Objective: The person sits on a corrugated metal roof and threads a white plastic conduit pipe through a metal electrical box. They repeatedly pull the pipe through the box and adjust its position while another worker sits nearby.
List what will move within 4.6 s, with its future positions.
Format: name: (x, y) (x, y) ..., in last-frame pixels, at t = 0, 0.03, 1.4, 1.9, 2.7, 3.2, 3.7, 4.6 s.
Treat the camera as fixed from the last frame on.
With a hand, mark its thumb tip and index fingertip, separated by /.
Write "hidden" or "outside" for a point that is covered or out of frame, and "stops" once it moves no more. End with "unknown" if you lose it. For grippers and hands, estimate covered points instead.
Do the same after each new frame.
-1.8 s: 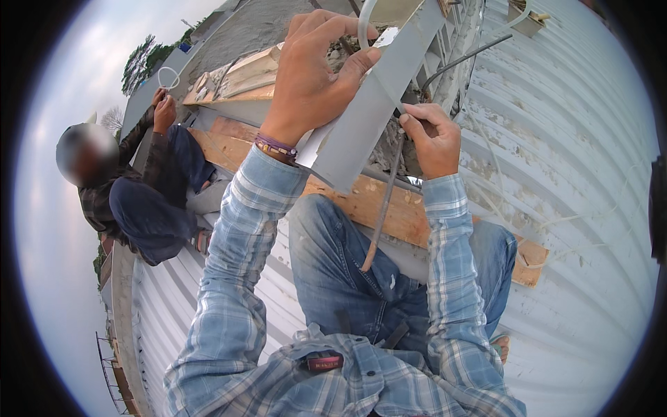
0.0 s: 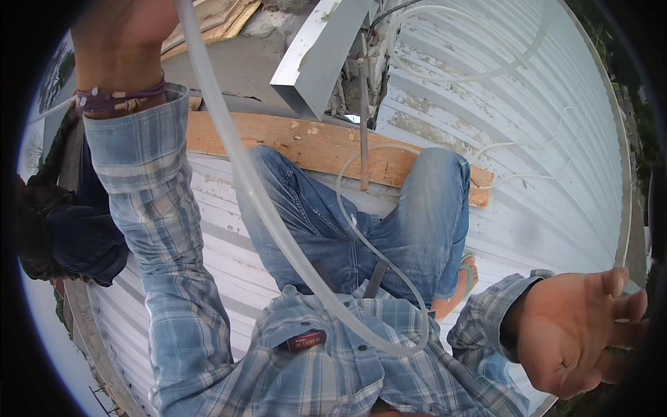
translucent white plastic hose: (266, 214) (266, 180) (111, 239) (143, 227) (217, 204) (127, 220) (158, 209) (136, 195)
right hand: (616, 319)/(646, 245) (616, 319)/(646, 245) (267, 231)/(256, 230) (402, 267)/(411, 244) (392, 281)/(397, 273) (395, 284)/(400, 275) (415, 298)/(412, 290) (466, 350)/(462, 356)

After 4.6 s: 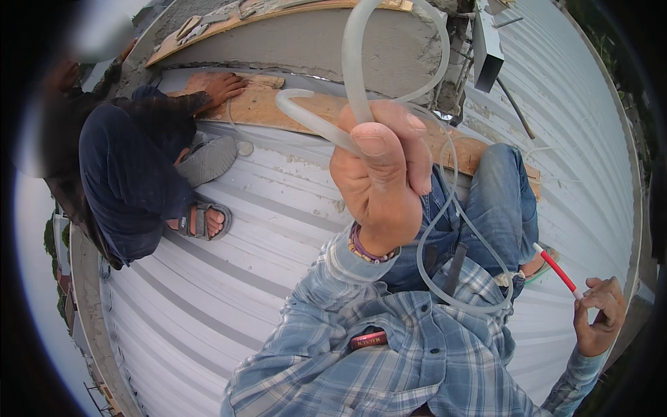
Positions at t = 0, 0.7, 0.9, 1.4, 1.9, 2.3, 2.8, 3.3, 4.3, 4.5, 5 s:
translucent white plastic hose: (357, 99) (359, 84) (362, 90) (344, 81) (276, 42) (310, 55) (379, 91) (390, 104) (405, 128) (389, 139) (398, 134)
red marker pen: (558, 270) (197, 167) (196, 161) (145, 30) stops
left hand: (342, 142)/(416, 117) (358, 123)/(379, 138) (356, 117)/(380, 126) (334, 114)/(354, 111) (266, 80)/(308, 62) (310, 78)/(346, 62) (329, 109)/(318, 77) (413, 146)/(401, 125) (408, 178)/(403, 152) (399, 183)/(400, 164) (420, 184)/(418, 175)
right hand: (580, 304)/(583, 305) (238, 193)/(234, 192) (244, 181)/(237, 184) (243, 164)/(226, 162) (426, 134)/(416, 117) (391, 125)/(380, 106) (413, 146)/(401, 117) (399, 71)/(394, 112) (382, 160)/(372, 166) (385, 163)/(374, 172) (409, 150)/(381, 154)

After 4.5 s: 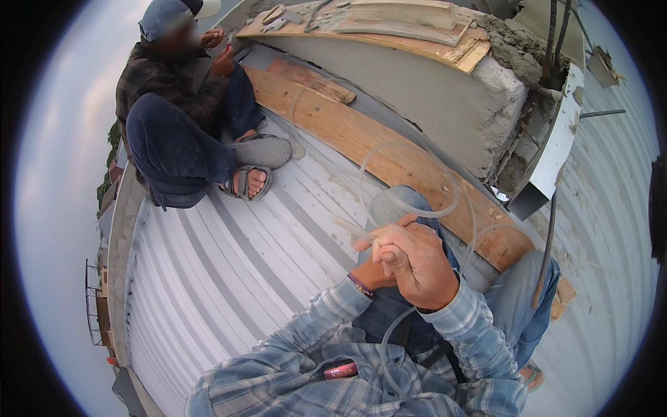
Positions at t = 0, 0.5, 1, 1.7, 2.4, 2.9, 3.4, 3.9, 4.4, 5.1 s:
translucent white plastic hose: (417, 212) (425, 213) (403, 220) (402, 159) (398, 159) (409, 158) (418, 161) (418, 162) (413, 164) (412, 162)
left hand: (416, 254)/(427, 234) (432, 266)/(437, 255) (433, 223)/(429, 224) (426, 162)/(423, 140) (412, 162)/(417, 153) (422, 165)/(425, 155) (421, 172)/(425, 153) (431, 167)/(424, 166) (430, 167)/(421, 176) (431, 170)/(426, 171)
right hand: (381, 249)/(374, 248) (403, 251)/(382, 237) (397, 290)/(413, 239) (567, 215)/(565, 212) (551, 215)/(552, 211) stops

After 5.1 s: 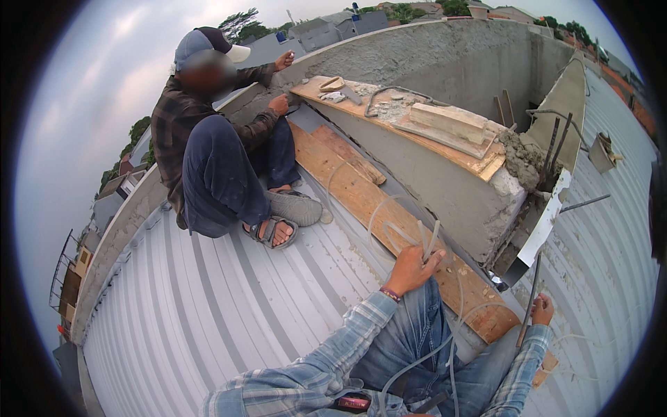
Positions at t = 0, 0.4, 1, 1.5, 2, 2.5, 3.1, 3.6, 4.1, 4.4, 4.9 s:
left hand: (442, 253)/(437, 254) (441, 253)/(437, 253) (441, 254)/(435, 253) (441, 253)/(436, 254) (441, 254)/(435, 253) (441, 253)/(435, 252) (438, 254)/(433, 253) (436, 252)/(430, 255) (432, 243)/(431, 252) (435, 246)/(430, 252) (437, 250)/(431, 249)

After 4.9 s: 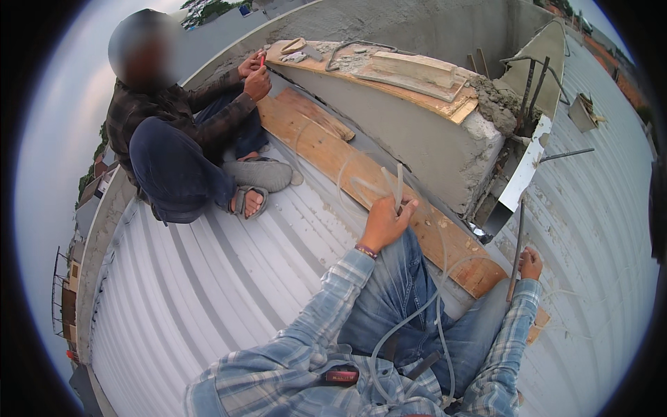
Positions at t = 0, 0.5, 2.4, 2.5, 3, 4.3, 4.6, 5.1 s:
translucent white plastic hose: (397, 193) (371, 168) (223, 138) (224, 138) (203, 144) (592, 209) (566, 222) (550, 235)
left hand: (414, 203)/(408, 203) (388, 168)/(393, 176) (187, 107)/(194, 105) (188, 107)/(195, 105) (168, 103)/(185, 92) (559, 48)/(593, 57) outside (523, 266)/(527, 245)
right hand: (525, 250)/(525, 247) (528, 253)/(529, 248) (523, 251)/(524, 247) (523, 251)/(524, 247) (527, 248)/(527, 245) (568, 241)/(573, 182) (537, 240)/(519, 199) (584, 122)/(557, 92)

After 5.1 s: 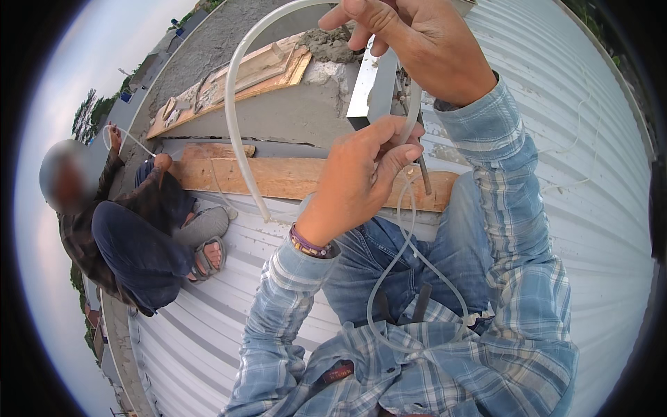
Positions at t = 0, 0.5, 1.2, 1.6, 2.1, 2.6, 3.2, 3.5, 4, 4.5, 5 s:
translucent white plastic hose: (414, 104) (383, 85) (384, 91) (397, 84) (390, 81) (387, 79) (376, 88) (380, 94) (382, 96) (378, 93) (389, 94)
right hand: outside (380, 110)/(374, 86) (382, 106)/(384, 89) (393, 95)/(391, 75) (391, 84)/(397, 65) (395, 94)/(394, 77) (382, 108)/(382, 90) (385, 118)/(387, 101) (388, 115)/(386, 100) (383, 90)/(393, 74) (402, 87)/(418, 98)

